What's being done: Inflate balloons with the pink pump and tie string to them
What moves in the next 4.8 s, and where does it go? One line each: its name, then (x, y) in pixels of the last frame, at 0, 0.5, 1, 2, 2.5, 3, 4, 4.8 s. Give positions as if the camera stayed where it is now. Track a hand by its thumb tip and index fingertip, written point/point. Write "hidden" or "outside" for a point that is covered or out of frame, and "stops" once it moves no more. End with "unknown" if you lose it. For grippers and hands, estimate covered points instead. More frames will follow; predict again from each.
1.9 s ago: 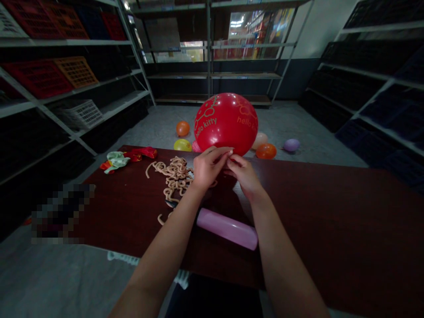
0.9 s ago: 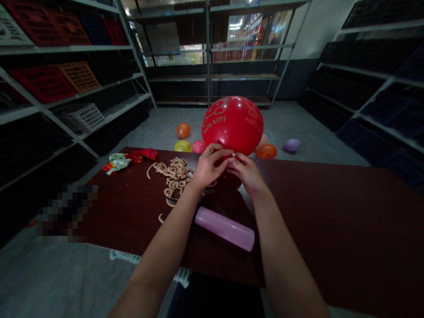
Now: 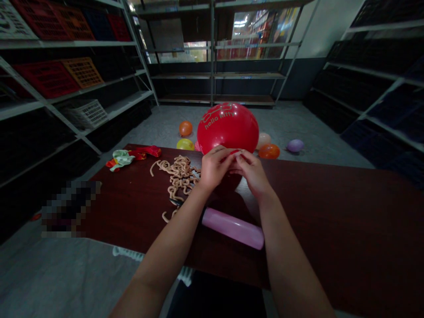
red Hello Kitty balloon: (228, 128) (236, 130) (229, 117) (229, 111) (228, 90) (238, 84) (230, 115) (243, 117)
piece of beige string: (237, 153) (236, 151) (235, 127) (226, 130) (227, 139) (243, 132) (242, 133) (233, 132)
left hand: (236, 154)/(240, 151) (232, 156)/(238, 150) (235, 127)/(239, 126) (222, 115)/(228, 122) (226, 116)/(230, 117) (237, 131)/(236, 135) (237, 137)/(238, 135) (233, 122)/(232, 127)
right hand: (235, 154)/(231, 155) (237, 150)/(230, 158) (234, 127)/(230, 131) (227, 128)/(228, 135) (229, 129)/(226, 136) (247, 123)/(253, 134) (240, 124)/(243, 140) (235, 140)/(234, 134)

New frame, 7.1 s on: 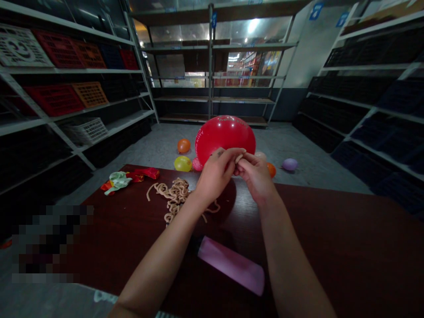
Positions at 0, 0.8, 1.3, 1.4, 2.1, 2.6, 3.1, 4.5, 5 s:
red Hello Kitty balloon: (225, 140) (226, 149) (231, 144) (232, 146) (227, 155) (227, 153) (230, 147) (233, 141) (228, 142)
piece of beige string: (240, 157) (238, 156) (236, 157) (236, 158) (232, 158) (223, 153) (231, 153) (230, 156) (230, 151)
left hand: (235, 158)/(244, 152) (231, 159)/(234, 153) (240, 155)/(237, 159) (241, 155)/(240, 159) (231, 153)/(232, 153) (224, 147)/(224, 158) (232, 158)/(240, 153) (231, 162)/(232, 150) (229, 153)/(228, 156)
right hand: (234, 159)/(237, 163) (233, 161)/(233, 162) (227, 160)/(229, 164) (226, 161)/(229, 166) (226, 166)/(227, 170) (229, 161)/(229, 164) (233, 157)/(233, 160) (235, 157)/(233, 157) (231, 155)/(230, 156)

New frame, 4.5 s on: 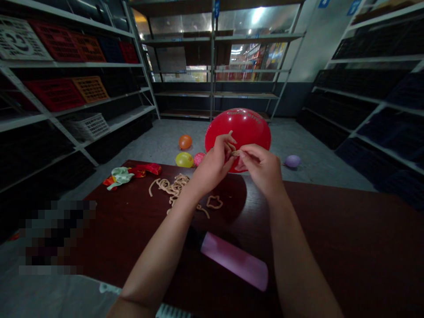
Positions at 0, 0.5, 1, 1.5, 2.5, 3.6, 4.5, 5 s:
red Hello Kitty balloon: (238, 136) (233, 137) hidden (217, 106) hidden (261, 23) (189, 221) (189, 221)
piece of beige string: (234, 151) (235, 146) (220, 149) (223, 150) (208, 157) (237, 119) hidden hidden
pink balloon pump: (229, 258) (229, 258) (229, 258) (229, 258) (229, 258) (227, 258) (225, 231) (225, 229)
left hand: (235, 158)/(237, 145) (234, 149)/(233, 152) (210, 131)/(216, 142) (216, 133)/(219, 137) (194, 133)/(204, 138) (241, 134)/(246, 127) (152, 178)/(154, 165) (155, 166)/(156, 165)
right hand: (240, 152)/(237, 153) (236, 150)/(234, 152) (225, 155)/(223, 160) (228, 153)/(225, 159) (215, 161)/(215, 170) (222, 239)/(224, 216) (228, 235)/(231, 218) (228, 234)/(231, 216)

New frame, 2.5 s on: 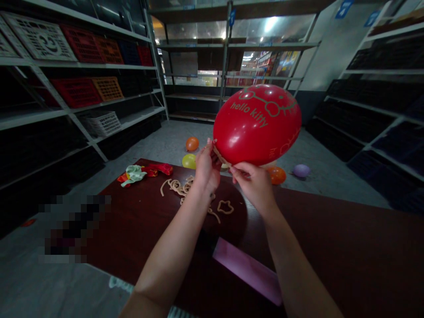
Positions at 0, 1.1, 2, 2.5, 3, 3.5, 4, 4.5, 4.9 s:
red Hello Kitty balloon: hidden (309, 41) (217, 225) (217, 225) hidden hidden hidden hidden hidden
piece of beige string: (223, 162) (252, 126) hidden hidden hidden hidden hidden hidden hidden
pink balloon pump: (241, 267) (240, 266) (236, 237) (236, 235) (237, 238) (240, 241) (236, 249) (239, 248) (236, 256)
red balloon: (164, 169) (164, 169) (165, 170) (169, 166) (187, 200) (187, 207) (179, 196) (193, 202) (196, 196)
left hand: (211, 136)/(219, 142) (256, 141)/(261, 134) (163, 177)/(165, 164) (167, 166)/(168, 165) (185, 192)/(192, 200) (188, 196)/(192, 198) (186, 191)/(191, 183) (207, 195)/(207, 192) (213, 199)/(218, 197)
right hand: (231, 166)/(229, 175) (234, 245)/(236, 221) (238, 241)/(241, 224) (239, 240)/(242, 222) (239, 240)/(243, 221) (238, 243)/(248, 222) (235, 249)/(244, 226) (235, 247)/(243, 225) (230, 250)/(232, 231)

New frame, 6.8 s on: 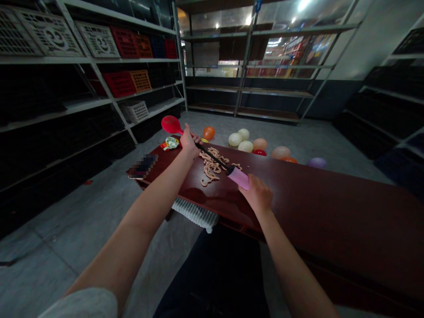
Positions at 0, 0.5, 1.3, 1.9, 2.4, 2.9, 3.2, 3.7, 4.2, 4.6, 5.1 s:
pink balloon pump: (237, 176) (242, 178) (234, 179) (241, 176) (236, 182) (229, 180) (241, 176) (238, 179) (230, 180) (245, 173) (236, 178)
red balloon: (171, 125) (198, 146) (171, 136) (182, 129) (186, 152) (155, 138) (176, 132) (166, 135) (156, 138) (196, 115) (186, 146)
left hand: (183, 120)/(191, 135) (212, 141)/(220, 156) (184, 130)/(191, 143) (195, 126)/(203, 140) (201, 145)/(208, 158) (168, 127)/(178, 141) (186, 125)/(197, 141) unknown
right hand: (244, 183)/(247, 181) (245, 184)/(250, 180) (238, 183)/(244, 181) (244, 183)/(250, 178) (239, 185)/(245, 181) (236, 185)/(241, 181) (244, 183)/(250, 179) (241, 183)/(247, 181) (235, 185)/(241, 182) (245, 180)/(252, 177) (237, 184)/(244, 182)

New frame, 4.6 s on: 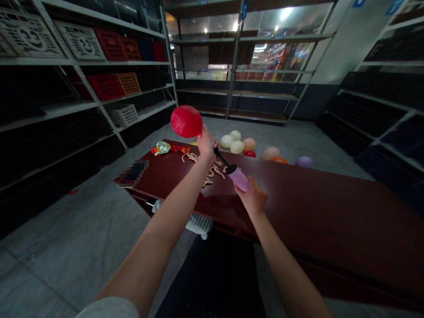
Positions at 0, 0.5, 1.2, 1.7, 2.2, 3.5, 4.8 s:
pink balloon pump: (237, 178) (229, 183) (232, 180) (234, 180) (224, 185) (224, 185) (231, 187)
red balloon: (186, 121) (177, 152) (162, 136) (185, 142) (137, 149) (133, 144) (145, 146)
left hand: (202, 123)/(209, 140) (194, 148)/(200, 159) (179, 128)/(187, 141) (205, 142)/(210, 154) (164, 145)/(166, 153) (165, 143)/(166, 152) (175, 146)/(176, 153)
right hand: (237, 184)/(245, 180) (230, 188)/(237, 186) (233, 185)/(240, 182) (234, 185)/(241, 180) (229, 192)/(234, 186) (227, 191)/(232, 185) (236, 194)/(241, 188)

